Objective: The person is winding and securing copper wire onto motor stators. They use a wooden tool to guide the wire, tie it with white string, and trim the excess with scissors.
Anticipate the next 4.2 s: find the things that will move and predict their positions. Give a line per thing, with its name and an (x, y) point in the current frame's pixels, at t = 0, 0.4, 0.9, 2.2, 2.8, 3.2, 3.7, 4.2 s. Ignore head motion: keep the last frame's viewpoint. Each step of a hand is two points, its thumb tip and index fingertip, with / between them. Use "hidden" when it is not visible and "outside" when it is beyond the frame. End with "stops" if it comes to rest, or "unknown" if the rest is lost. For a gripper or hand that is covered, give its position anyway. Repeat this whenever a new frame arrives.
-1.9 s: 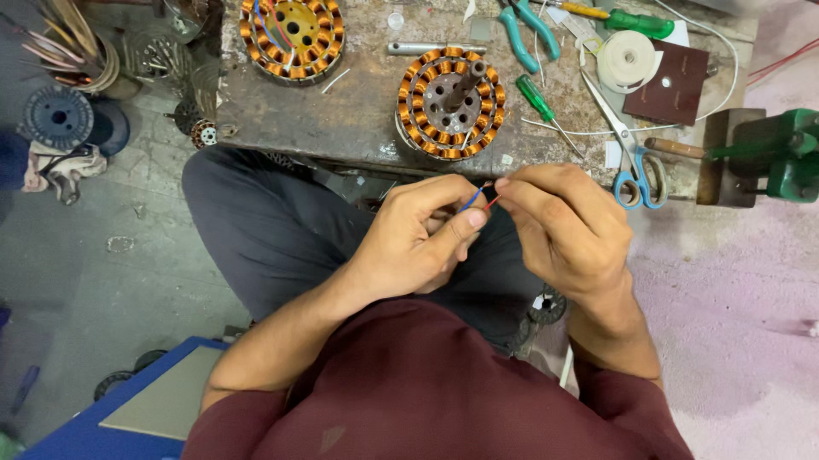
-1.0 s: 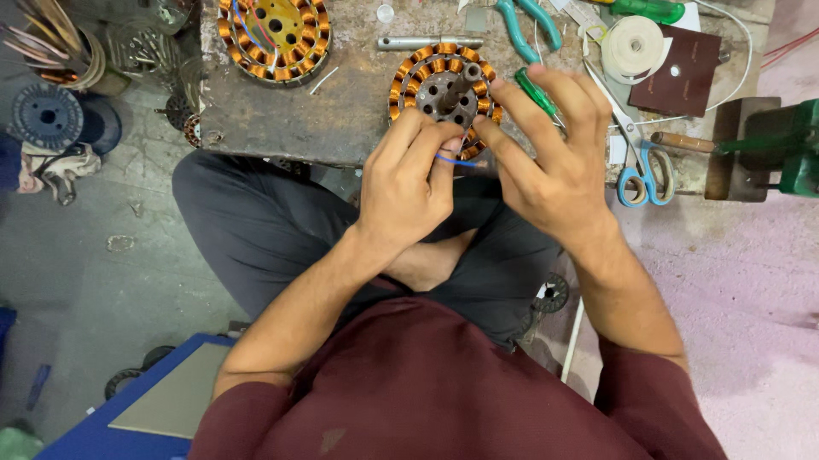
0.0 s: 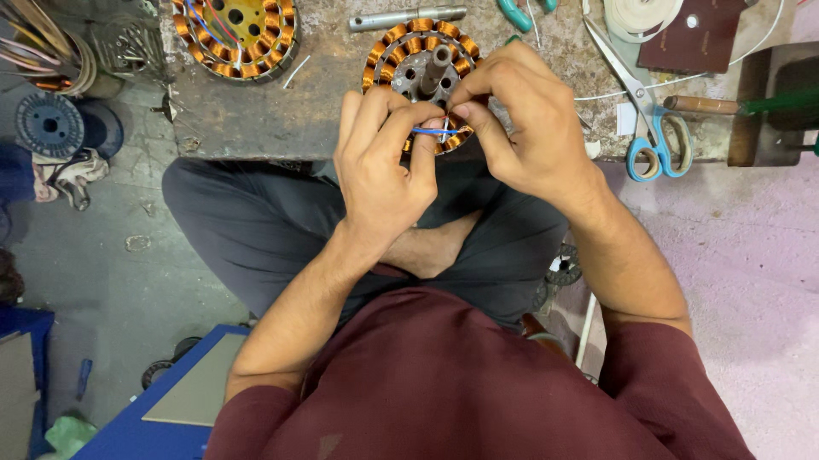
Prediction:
red, blue and black lead wire bundle: (429, 130) (430, 132) (427, 134) (420, 145) (422, 147) (418, 148) (409, 150) (410, 153)
left hand: (432, 124)/(435, 112) (437, 125)/(437, 109) (440, 134)/(433, 123) (424, 146)/(424, 135) (420, 148)/(419, 137) (418, 149)/(418, 137) (414, 151)/(407, 135) (412, 151)/(409, 135)
right hand: (463, 104)/(468, 103) (457, 103)/(466, 100) (454, 104)/(462, 98) (459, 148)/(439, 133) (458, 149)/(448, 133) (444, 126)/(445, 113) (450, 152)/(448, 142) (431, 120)/(448, 98)

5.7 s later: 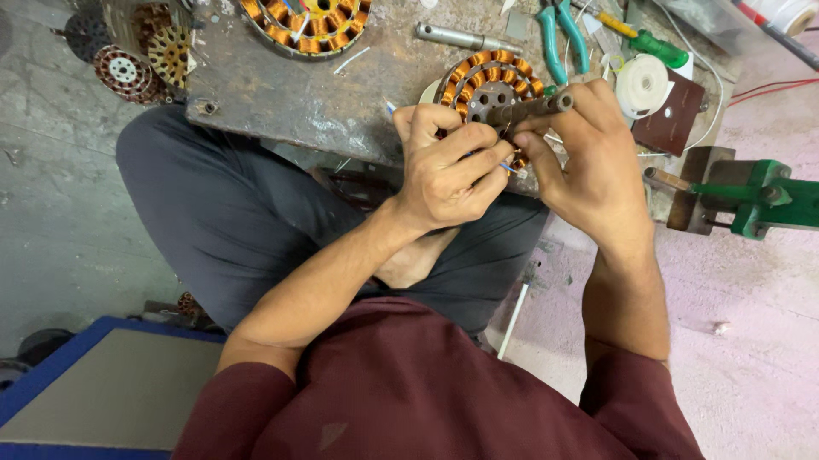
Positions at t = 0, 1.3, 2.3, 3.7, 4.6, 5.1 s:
blue-handled scissors: (711, 181) (711, 181) (711, 181) (711, 181) (711, 181) (725, 194)
red, blue and black lead wire bundle: (503, 164) (507, 158) (509, 156) (510, 156) (520, 157) (510, 168)
left hand: (505, 160)/(509, 148) (509, 160)/(509, 147) (509, 157)/(510, 145) (512, 157)/(514, 147) (519, 158)/(520, 153) (536, 158)/(511, 177)
right hand: (523, 140)/(530, 134) (528, 161)/(535, 152) (527, 163)/(537, 156) (529, 167)/(540, 159) (639, 188)/(647, 178) (640, 221)/(649, 207)

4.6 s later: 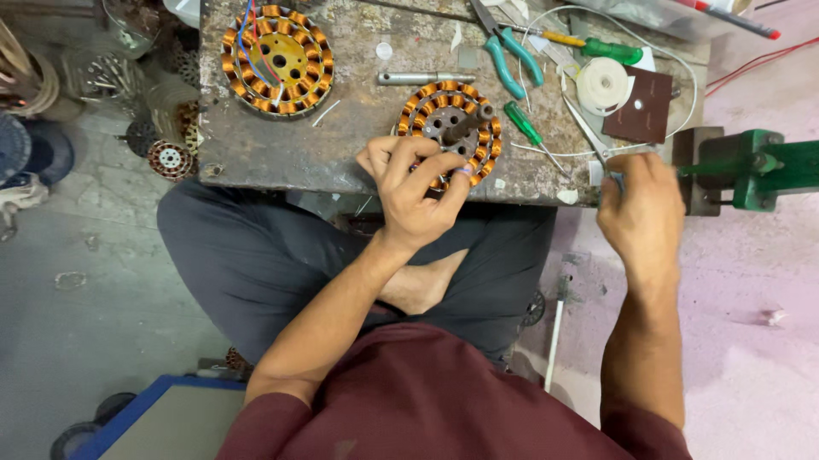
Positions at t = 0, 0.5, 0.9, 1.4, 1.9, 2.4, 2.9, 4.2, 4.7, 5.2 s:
copper-wound stator with steel shaft: (448, 132) (448, 132) (448, 132) (448, 132) (448, 132) (448, 132) (448, 132) (448, 132) (450, 140) (466, 141)
blue-handled scissors: (600, 151) (609, 158) (612, 166) (541, 271) (517, 255) (521, 255) (529, 249) (624, 150) stops
red, blue and black lead wire bundle: (461, 169) (447, 179) (449, 180) (447, 180) (447, 182) (448, 184) (442, 185) (450, 169) (537, 140) (495, 137)
left hand: (462, 170)/(458, 166) (477, 168)/(455, 187) (482, 173)/(477, 163) (480, 171)/(479, 159) (481, 174)/(478, 160) (481, 173)/(476, 160) (478, 173)/(476, 161) (435, 186)/(429, 177) (532, 132)/(530, 111) (588, 56)/(545, 53)
right hand: (608, 180)/(612, 168) (633, 213)/(639, 198) (621, 213)/(635, 196) (593, 321)/(531, 315) (565, 293)/(519, 302) (568, 291)/(524, 301) (583, 279)/(540, 295) (474, 211)/(537, 113) (448, 204)/(502, 104) (464, 199)/(498, 121)

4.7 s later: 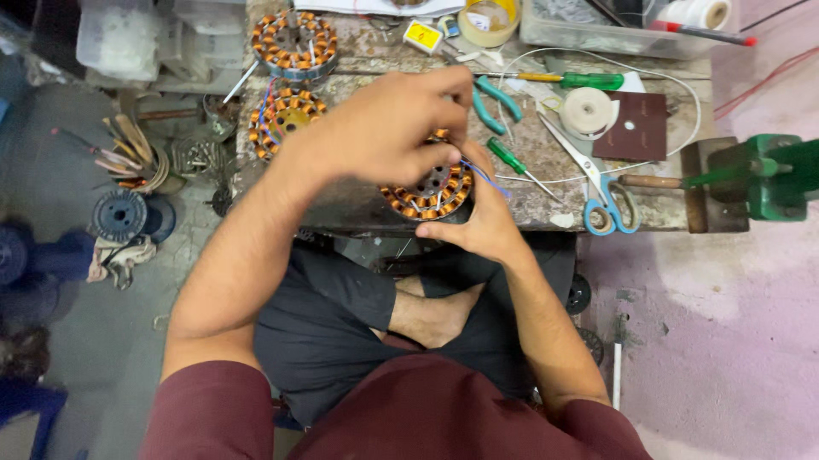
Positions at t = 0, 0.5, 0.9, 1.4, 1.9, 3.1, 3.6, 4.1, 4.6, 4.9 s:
red, blue and black lead wire bundle: (473, 167) (443, 169) (470, 138) (454, 132) (435, 119) (403, 159) (385, 179) (388, 183) (368, 163) (375, 152)
left hand: (450, 159)/(447, 143) (493, 93)/(463, 95) (513, 68)/(491, 45) (411, 132)/(417, 99) (415, 131)/(422, 101) (410, 196)/(413, 169) (401, 239)/(410, 215) (406, 251)/(412, 226) (371, 182)/(365, 174) (381, 172)/(375, 167)
right hand: (418, 232)/(452, 141) (421, 224)/(445, 154) (489, 175)/(499, 165) (483, 134)/(497, 116) (472, 140)/(491, 104) (438, 177)/(434, 173) (444, 256)/(452, 246) (437, 231)/(446, 225) (409, 214)/(414, 203) (407, 255)/(412, 260)

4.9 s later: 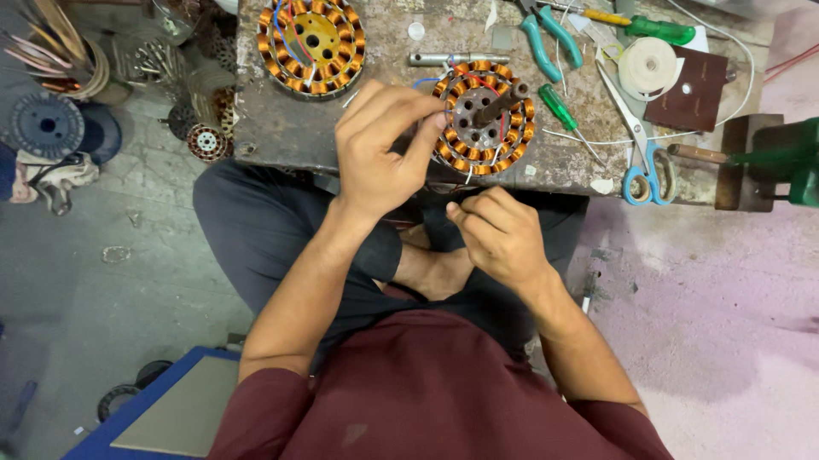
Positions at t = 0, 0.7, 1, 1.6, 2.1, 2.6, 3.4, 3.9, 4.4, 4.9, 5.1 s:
copper-wound stator with steel shaft: (481, 118) (481, 118) (481, 118) (481, 118) (481, 118) (481, 118) (485, 124) (494, 103) (480, 119) (474, 121) (474, 121)
red, blue and black lead wire bundle: (433, 87) (443, 93) (446, 82) (447, 79) (447, 75) (446, 78) (496, 74) (504, 53) (487, 68) (467, 79) (467, 79)
left hand: (440, 113)/(436, 106) (458, 130)/(455, 123) (476, 158)/(476, 146) (477, 162)/(475, 150) (470, 159)/(469, 149) (475, 160)/(469, 149) (496, 140)/(500, 124) (496, 111)/(495, 92) (498, 143)/(511, 126) (485, 152)/(489, 142) (488, 154)/(488, 141)
right hand: (447, 212)/(456, 218) (498, 172)/(483, 152) (507, 158)/(500, 145) (500, 151)/(502, 140) (496, 151)/(497, 144) (497, 139)/(501, 139) (511, 204)/(505, 163) (547, 218)/(546, 160) (522, 199)/(527, 168) (524, 169)/(517, 146) (527, 146)/(510, 131)

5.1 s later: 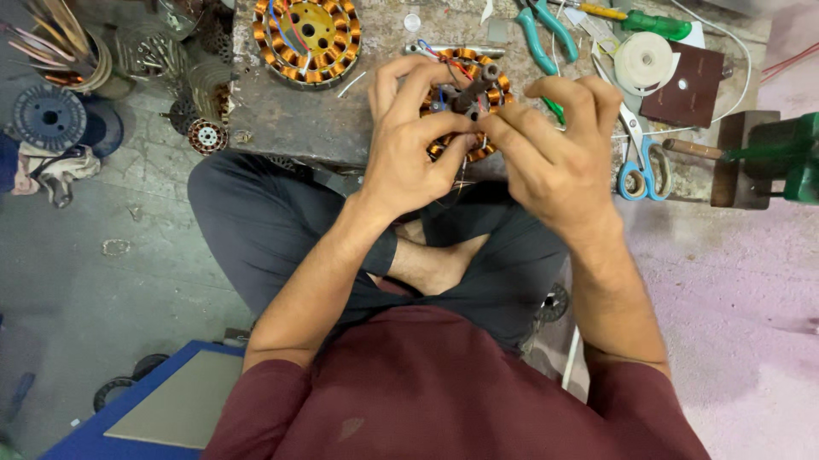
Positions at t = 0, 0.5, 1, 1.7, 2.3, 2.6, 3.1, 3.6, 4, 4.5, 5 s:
red, blue and black lead wire bundle: (448, 60) (437, 62) (428, 62) (420, 58) (432, 77) (433, 74) (433, 71) (432, 69) (435, 63) (431, 58) (423, 54)
left hand: (468, 141)/(468, 127) (462, 145)/(462, 137) (458, 142)/(456, 133) (450, 141)/(446, 131) (450, 138)/(438, 126) (447, 138)/(435, 127) (446, 136)/(435, 127) (446, 133)/(440, 121) (447, 133)/(440, 121) (446, 129)/(440, 120) (451, 130)/(444, 115)
right hand: (507, 133)/(490, 116) (484, 121)/(492, 116) (487, 128)/(492, 129) (496, 166)/(462, 137) (467, 151)/(474, 139) (471, 109)/(465, 103) (467, 141)/(464, 136) (470, 141)/(468, 133) (477, 115)/(474, 109) (478, 112)/(474, 108) (475, 104)/(478, 99)

